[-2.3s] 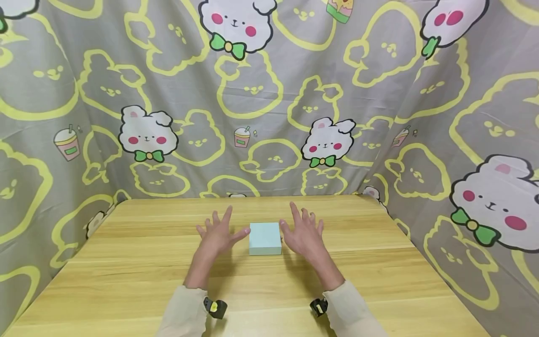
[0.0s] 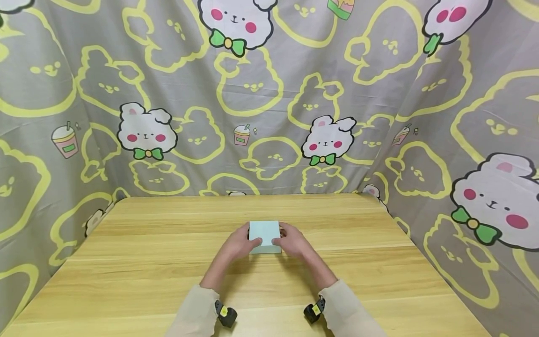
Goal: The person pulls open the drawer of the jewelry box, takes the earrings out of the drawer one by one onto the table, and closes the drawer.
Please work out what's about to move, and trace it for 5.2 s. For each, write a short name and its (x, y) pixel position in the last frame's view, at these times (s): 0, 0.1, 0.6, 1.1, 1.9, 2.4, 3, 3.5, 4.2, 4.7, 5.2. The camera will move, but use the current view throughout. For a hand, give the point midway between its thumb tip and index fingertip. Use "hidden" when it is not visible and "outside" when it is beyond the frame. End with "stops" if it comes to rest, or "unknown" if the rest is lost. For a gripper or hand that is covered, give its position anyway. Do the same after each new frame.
right hand: (276, 232) (276, 233) (274, 237) (274, 241) (274, 240) (274, 241) (278, 236) (284, 233) (281, 241) stops

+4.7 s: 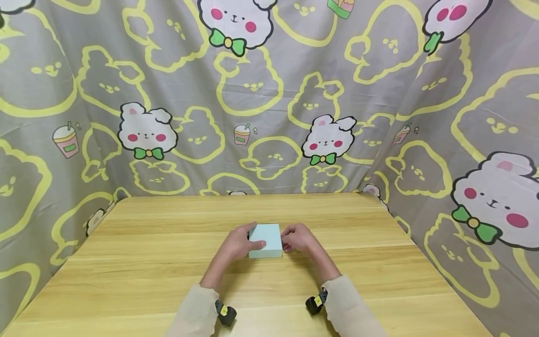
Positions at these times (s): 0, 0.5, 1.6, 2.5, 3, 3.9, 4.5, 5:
right hand: (281, 243) (282, 243) (289, 242) (296, 242) (300, 242) (302, 242) (302, 241) (300, 230)

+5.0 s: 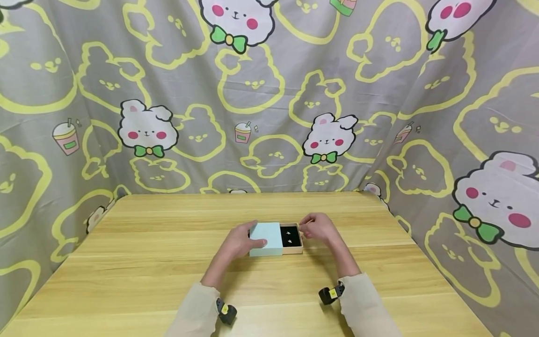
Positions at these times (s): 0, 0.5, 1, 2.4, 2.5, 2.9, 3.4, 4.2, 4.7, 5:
right hand: (300, 229) (292, 233) (290, 240) stops

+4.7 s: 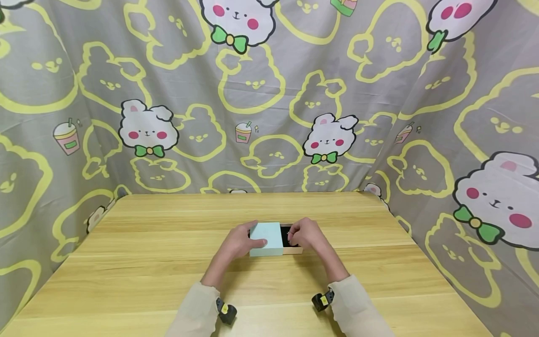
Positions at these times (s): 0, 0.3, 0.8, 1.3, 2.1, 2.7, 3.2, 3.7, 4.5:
small silver earring: hidden (291, 241) (295, 235) (301, 231) (311, 231) (315, 233) (317, 237) (318, 240) (319, 241)
right hand: (292, 244) (293, 243) (298, 237) (304, 231) (313, 231) (318, 234) (320, 237) stops

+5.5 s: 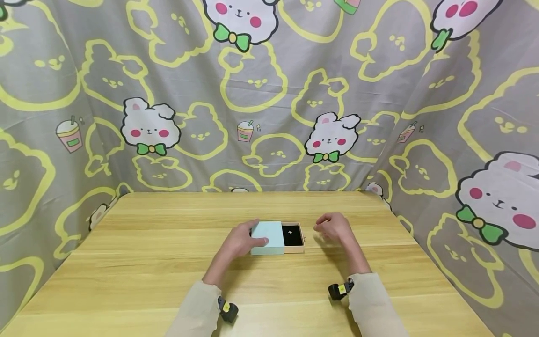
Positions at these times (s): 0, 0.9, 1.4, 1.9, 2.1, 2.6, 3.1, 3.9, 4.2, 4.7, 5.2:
right hand: (317, 228) (305, 224) (299, 226) (295, 227) (293, 228) (290, 231) (289, 233) stops

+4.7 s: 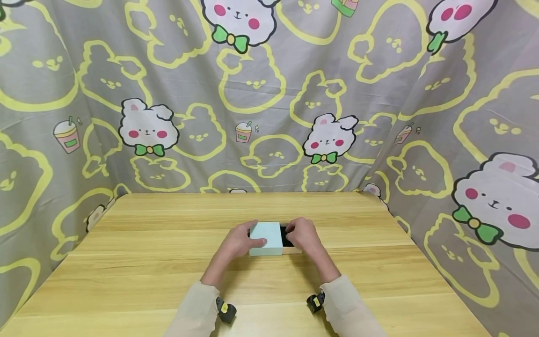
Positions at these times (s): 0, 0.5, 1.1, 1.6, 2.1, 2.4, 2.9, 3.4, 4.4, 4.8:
small silver earring: hidden hidden hidden hidden hidden (289, 233) (294, 232) (301, 229) (310, 232) (311, 235)
right hand: (288, 236) (289, 237) (290, 238) (289, 239) (289, 237) (290, 235) (295, 233) (304, 229) (314, 236) (314, 238)

